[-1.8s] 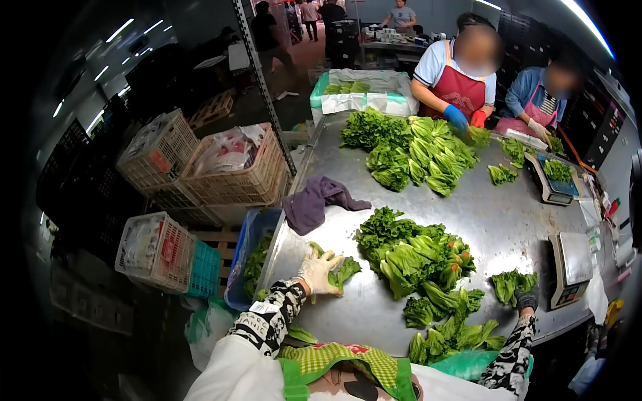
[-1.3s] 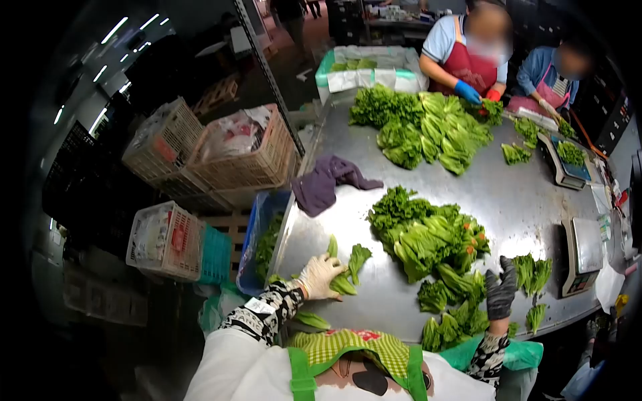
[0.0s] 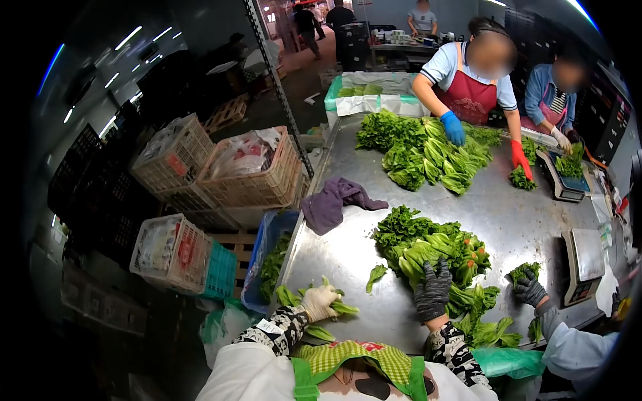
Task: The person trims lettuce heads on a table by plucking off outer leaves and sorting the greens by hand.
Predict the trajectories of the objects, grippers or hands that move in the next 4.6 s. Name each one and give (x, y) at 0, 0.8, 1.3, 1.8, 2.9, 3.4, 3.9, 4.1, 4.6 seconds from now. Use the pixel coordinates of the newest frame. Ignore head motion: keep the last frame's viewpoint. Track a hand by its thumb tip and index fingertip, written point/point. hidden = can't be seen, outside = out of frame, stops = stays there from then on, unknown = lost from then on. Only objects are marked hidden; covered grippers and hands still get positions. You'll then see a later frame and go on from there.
bunch of loose lettuce leaves: (326, 303) (283, 269) (292, 291) stops
green lettuce head: (416, 266) (416, 266) (416, 277) (378, 289) (340, 270) (337, 270) (348, 275) (351, 274) (345, 278)
left hand: (341, 311)/(337, 299) (315, 284)/(305, 254) (324, 317)/(326, 314) (364, 305)/(361, 274) (347, 281)/(349, 277) (344, 277)/(347, 277) (351, 280)/(348, 281) (349, 279)/(348, 282) (347, 276)/(358, 277)
right hand: (420, 285)/(427, 263) (418, 279)/(424, 263) (432, 275)/(431, 264) (390, 295)/(388, 279) (379, 284)/(381, 283) (352, 296)/(358, 284) (350, 300)/(358, 300) (355, 296)/(360, 300) (371, 292)/(363, 294)

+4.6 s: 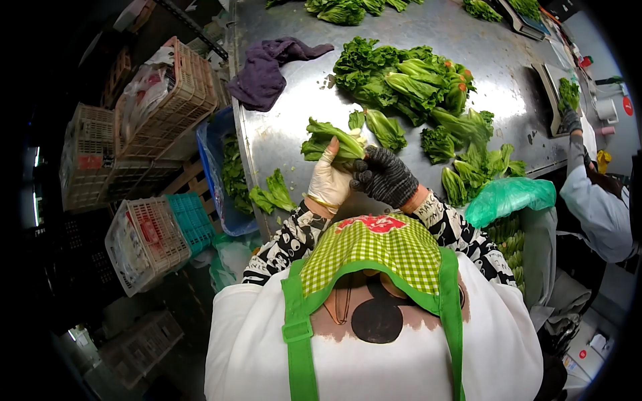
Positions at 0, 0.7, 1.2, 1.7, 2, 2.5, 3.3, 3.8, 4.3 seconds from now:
green lettuce head: (332, 143) (316, 147) (313, 148) (329, 141) (320, 144) stops
small lettuce head: (385, 129) (385, 129) (382, 130) (362, 133) (345, 121) (340, 120) (337, 118) (331, 115) (338, 117)
left hand: (333, 139)/(345, 135) (341, 145)/(333, 139) (324, 140)/(334, 136) (342, 141)/(360, 136) (341, 140)/(346, 132) (345, 141)/(340, 131) (324, 132)/(334, 127) (332, 131)/(336, 124) (338, 135)/(332, 129)
right hand: (371, 147)/(362, 153) (360, 143)/(353, 152) (393, 137)/(393, 121) (380, 130)/(371, 115) (373, 140)/(371, 141) (358, 146)/(362, 145) (363, 144)/(360, 135) (367, 143)/(360, 148) (356, 149)/(361, 142)

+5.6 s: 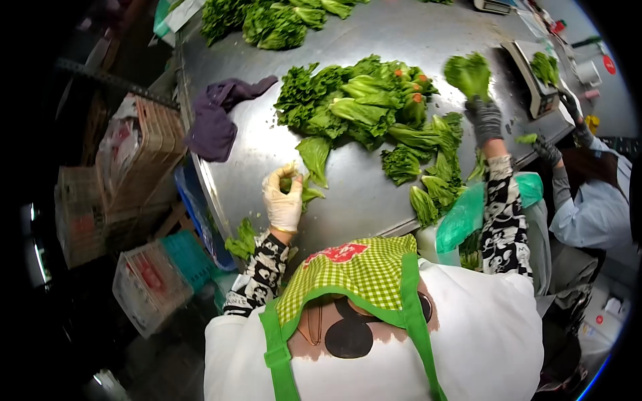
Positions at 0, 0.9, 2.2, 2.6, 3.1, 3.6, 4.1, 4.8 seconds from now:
bunch of loose lettuce leaves: (242, 241) (251, 236) (192, 207) hidden hidden hidden hidden hidden
green lettuce head: (468, 77) (469, 94) hidden hidden hidden hidden hidden hidden
small lettuce head: (468, 77) (469, 94) hidden hidden hidden hidden hidden hidden
leafy lettuce head: hidden hidden (338, 129) (310, 166) (331, 144) (299, 146) (306, 147) (282, 158)
left hand: (304, 178)/(294, 166) (264, 229)/(263, 210) (205, 215)/(178, 193) (283, 186)/(303, 180) (317, 167)/(320, 157) (297, 165)/(315, 157) (315, 177)/(315, 159) (298, 172)/(295, 160)
right hand: (469, 99)/(471, 99) (466, 118)/(468, 107) (348, 133)/(340, 118) (306, 192)/(288, 177) (329, 179)/(347, 155) (360, 172)/(373, 153) (321, 191)/(319, 189) (319, 201)/(324, 191)

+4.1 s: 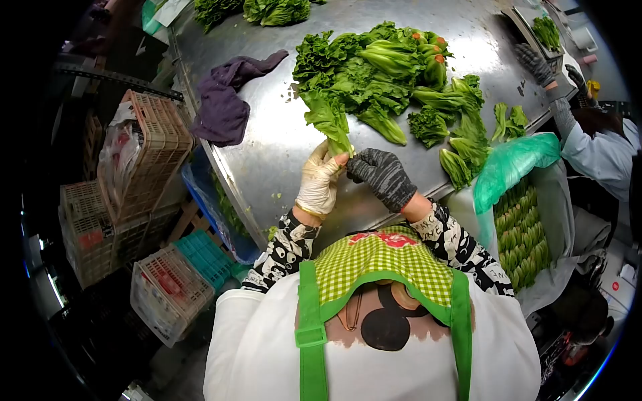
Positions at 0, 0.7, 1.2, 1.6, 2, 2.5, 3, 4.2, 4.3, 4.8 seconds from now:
leafy lettuce head: (328, 121) (301, 137) (325, 153) (327, 154) (324, 157) (324, 157) (312, 152) (319, 147) stops
slender lettuce head: (383, 124) (383, 124) (383, 124) (380, 124) (347, 132) (348, 134) (320, 134) (330, 132) (333, 131) (336, 131)
left hand: (344, 154)/(340, 135) (323, 151)/(316, 139) (335, 154)/(344, 137) (342, 152)/(347, 143) (344, 148)/(347, 137) (347, 150)/(348, 142) (332, 144)/(321, 135) (343, 146)/(328, 133) (347, 148)/(333, 134) (347, 148)/(334, 135)
right hand: (351, 171)/(348, 168) (349, 182)/(352, 170) (365, 174)/(365, 163) (389, 148)/(398, 131) (368, 166)/(369, 146) (368, 170)/(369, 164) (376, 146)/(374, 146) (368, 151)/(363, 153) stops

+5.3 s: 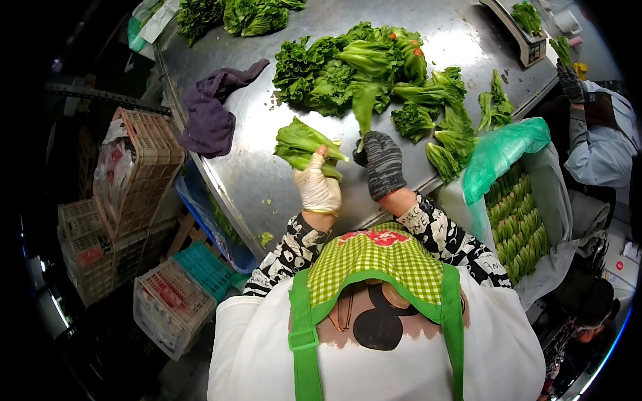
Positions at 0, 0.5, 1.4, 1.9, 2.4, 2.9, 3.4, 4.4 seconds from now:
leafy lettuce head: (304, 153) (314, 144) (441, 32) (463, 43) stops
slender lettuce head: (309, 139) (322, 132) (441, 32) (463, 43) stops
loose outer lettuce leaves: hidden hidden (307, 150) (307, 150) (303, 130) (216, 214) hidden hidden
long pale-stemmed lettuce head: (419, 94) (419, 94) (419, 94) (419, 94) (412, 92) (416, 92) (371, 124) (317, 126)
left hand: (319, 148)/(309, 139) (324, 150)/(317, 135) (388, 109)/(360, 91) (335, 151)/(277, 145) (297, 152)/(286, 129) (261, 174)/(246, 162) (351, 127)/(374, 124) (335, 142)/(334, 139)
right hand: (368, 135)/(362, 139) (339, 167)/(335, 146) (448, 73)/(449, 67) (472, 53)/(469, 56) (429, 94)/(425, 80) (434, 92)/(421, 77) (391, 106)/(373, 83) (358, 144)/(354, 138)

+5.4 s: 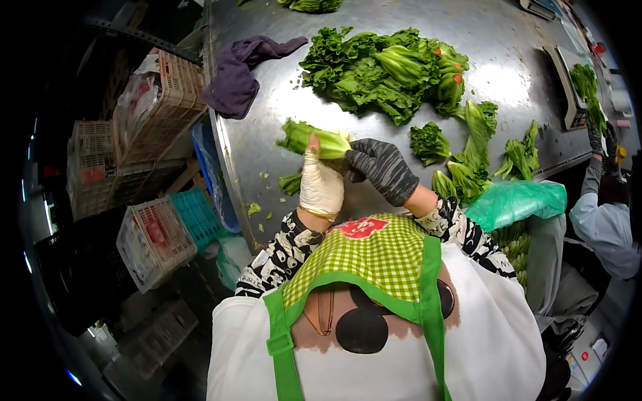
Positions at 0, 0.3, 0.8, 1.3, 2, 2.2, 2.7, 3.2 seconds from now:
long pale-stemmed lettuce head: (315, 140) (316, 134) (316, 139) (316, 141) (323, 144) (331, 146) (332, 148) (327, 138)
dark curly lettuce head: (429, 142) (429, 142) (429, 142) (429, 142) (429, 142) (429, 142) (429, 143) (370, 138)
left hand: (313, 137)/(330, 131) (323, 138)/(342, 128) (329, 142)/(336, 138) (350, 149)/(341, 140) (362, 158)/(355, 134) (367, 163)/(362, 141) (365, 159)/(360, 146) (355, 152)/(360, 140)
right hand: (350, 153)/(346, 157) (361, 143)/(354, 163) (360, 143)/(358, 146) (353, 164)/(352, 152) (451, 144)/(450, 130) (443, 144)/(441, 128) (438, 138)/(446, 126) (386, 143)/(385, 128)

